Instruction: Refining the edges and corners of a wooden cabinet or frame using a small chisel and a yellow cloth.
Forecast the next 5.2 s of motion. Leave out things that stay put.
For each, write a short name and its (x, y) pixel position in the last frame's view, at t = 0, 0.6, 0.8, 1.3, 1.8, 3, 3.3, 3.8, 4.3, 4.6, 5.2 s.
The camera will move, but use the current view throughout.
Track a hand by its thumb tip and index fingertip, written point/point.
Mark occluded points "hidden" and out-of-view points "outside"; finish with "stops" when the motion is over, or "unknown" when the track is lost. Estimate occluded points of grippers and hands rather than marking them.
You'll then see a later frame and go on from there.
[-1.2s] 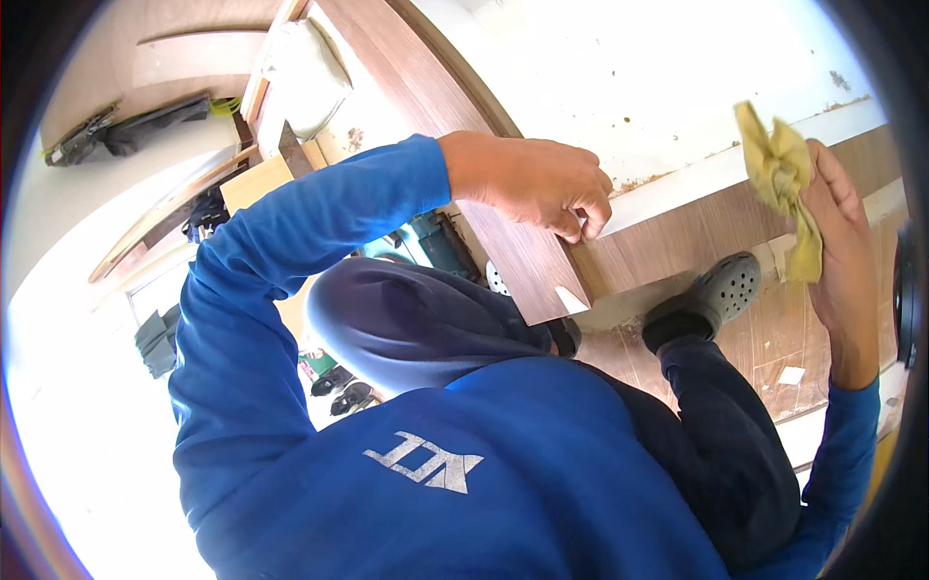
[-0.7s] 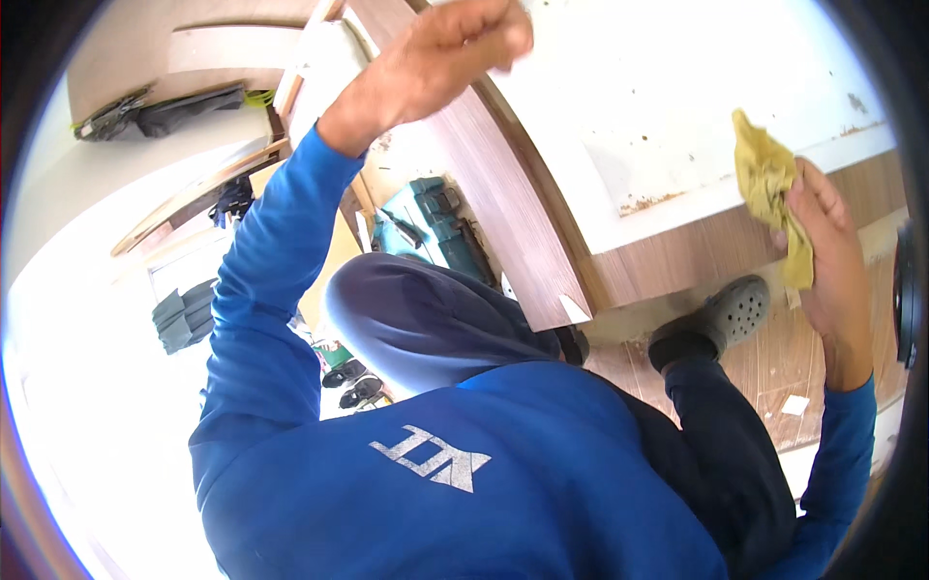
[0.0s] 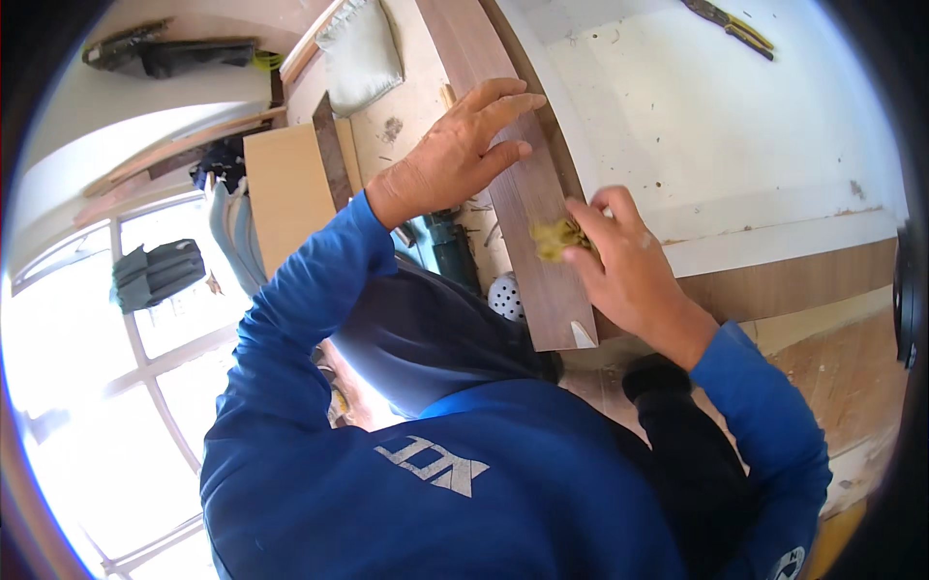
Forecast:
yellow cloth: (559, 238) (592, 260) (591, 245) (587, 235) (591, 274) (550, 125) (573, 197) (496, 6) outside (496, 44) outside
left hand: (526, 146)/(546, 100) (539, 61)/(533, 21) (540, 53)/(532, 21) (518, 41)/(513, 19) (514, 43)/(509, 23) (509, 46)/(507, 30) (490, 44)/(488, 28) (502, 51)/(503, 50) (543, 102)/(543, 95) (531, 104)/(530, 95) (543, 106)/(540, 99)
right hand: (587, 230)/(581, 211) (604, 280)/(605, 269) (602, 253)/(598, 241) (597, 250)/(597, 239) (611, 290)/(599, 277) (575, 144)/(566, 142) (588, 212)/(582, 206) (517, 11)/(513, 12) outside (509, 38)/(503, 31) (498, 4)/outside

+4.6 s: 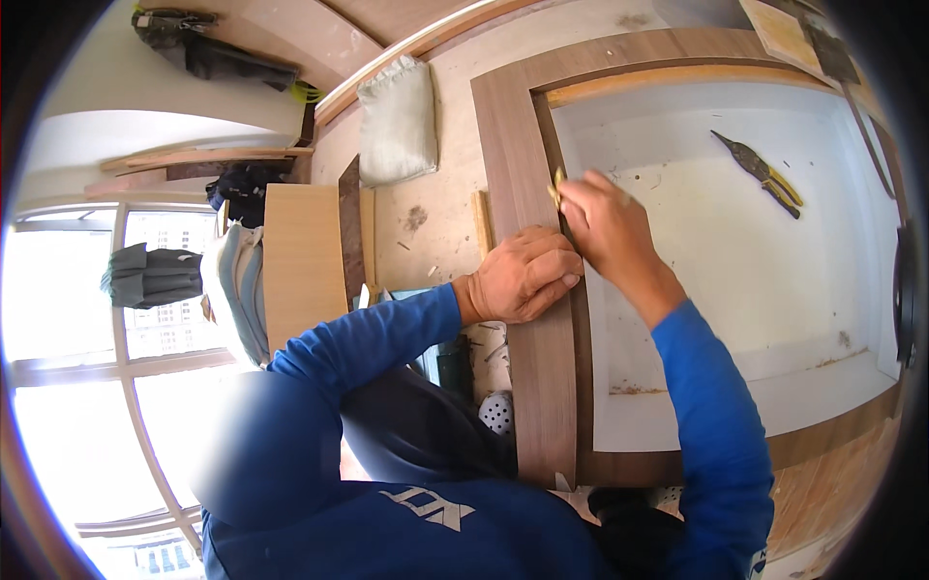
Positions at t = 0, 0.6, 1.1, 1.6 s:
yellow cloth: (557, 190) (564, 128) (565, 109) (566, 107)
right hand: (573, 188)/(568, 176) (571, 142)/(564, 133) (571, 119)/(566, 108) (570, 116)/(568, 105)

